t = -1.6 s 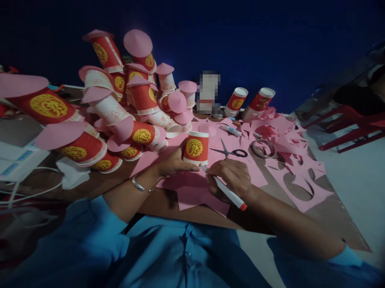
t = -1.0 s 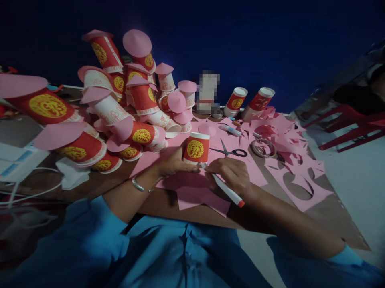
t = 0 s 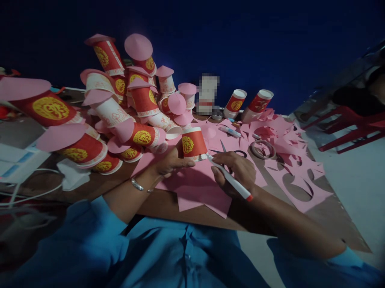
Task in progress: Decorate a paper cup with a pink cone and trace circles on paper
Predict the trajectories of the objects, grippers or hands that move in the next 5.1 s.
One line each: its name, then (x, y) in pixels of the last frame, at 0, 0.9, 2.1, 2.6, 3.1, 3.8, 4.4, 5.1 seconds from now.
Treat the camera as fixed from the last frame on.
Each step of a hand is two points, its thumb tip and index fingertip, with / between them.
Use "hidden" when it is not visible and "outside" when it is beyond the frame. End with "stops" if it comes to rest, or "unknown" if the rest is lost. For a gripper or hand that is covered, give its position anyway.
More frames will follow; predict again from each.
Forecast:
white marker with red end: (233, 182) (229, 189) (230, 193) (229, 192) (228, 191) (234, 190) (226, 179) (228, 189)
right hand: (212, 167)/(212, 164) (208, 174)/(206, 175) (209, 176)/(207, 178) (208, 175)/(206, 176) (206, 174)/(206, 175) (211, 173)/(210, 173) (208, 165)/(207, 162) (207, 174)/(205, 174)

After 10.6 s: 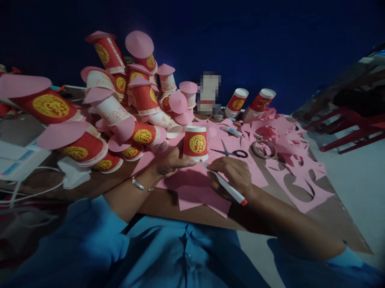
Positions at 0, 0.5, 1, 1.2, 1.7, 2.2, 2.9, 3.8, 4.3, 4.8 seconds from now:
left hand: (198, 164)/(201, 136) (199, 166)/(203, 142) (198, 162)/(202, 145) stops

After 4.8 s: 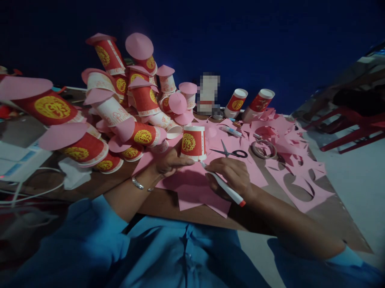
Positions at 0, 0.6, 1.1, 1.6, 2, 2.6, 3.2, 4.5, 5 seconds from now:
white marker with red end: (227, 188) (228, 186) (230, 188) (228, 187) (228, 188) (232, 188) (226, 180) (226, 188) (229, 184)
right hand: (207, 174)/(205, 171) (210, 168)/(207, 168) (210, 171)/(207, 172) (208, 171)/(206, 171) (208, 172)/(205, 172) (211, 171)/(208, 171) (208, 166)/(207, 163) (207, 174)/(205, 171) (211, 166)/(209, 168)

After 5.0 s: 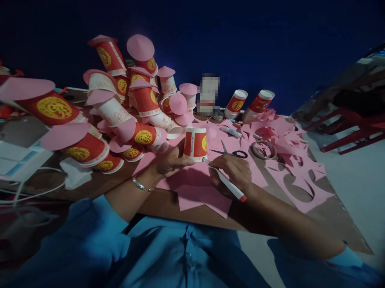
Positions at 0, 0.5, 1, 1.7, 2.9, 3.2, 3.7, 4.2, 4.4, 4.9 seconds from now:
right hand: (212, 166)/(209, 169) (208, 173)/(206, 173) (206, 172)/(204, 171) (208, 172)/(206, 169) (205, 175)/(203, 172) (206, 174)/(205, 170) (205, 174)/(203, 171) (208, 170)/(205, 168) (209, 169)/(206, 168) (207, 172)/(204, 171)

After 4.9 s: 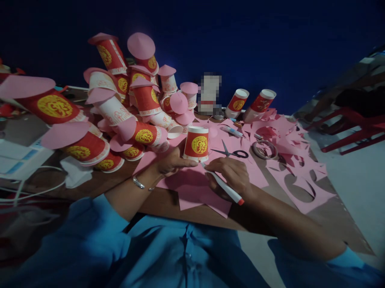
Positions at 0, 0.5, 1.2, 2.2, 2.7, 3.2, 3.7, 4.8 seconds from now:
left hand: (200, 166)/(205, 140) (202, 167)/(205, 141) (202, 169)/(203, 143) (197, 156)/(202, 141) (197, 163)/(200, 145) (200, 163)/(201, 139) stops

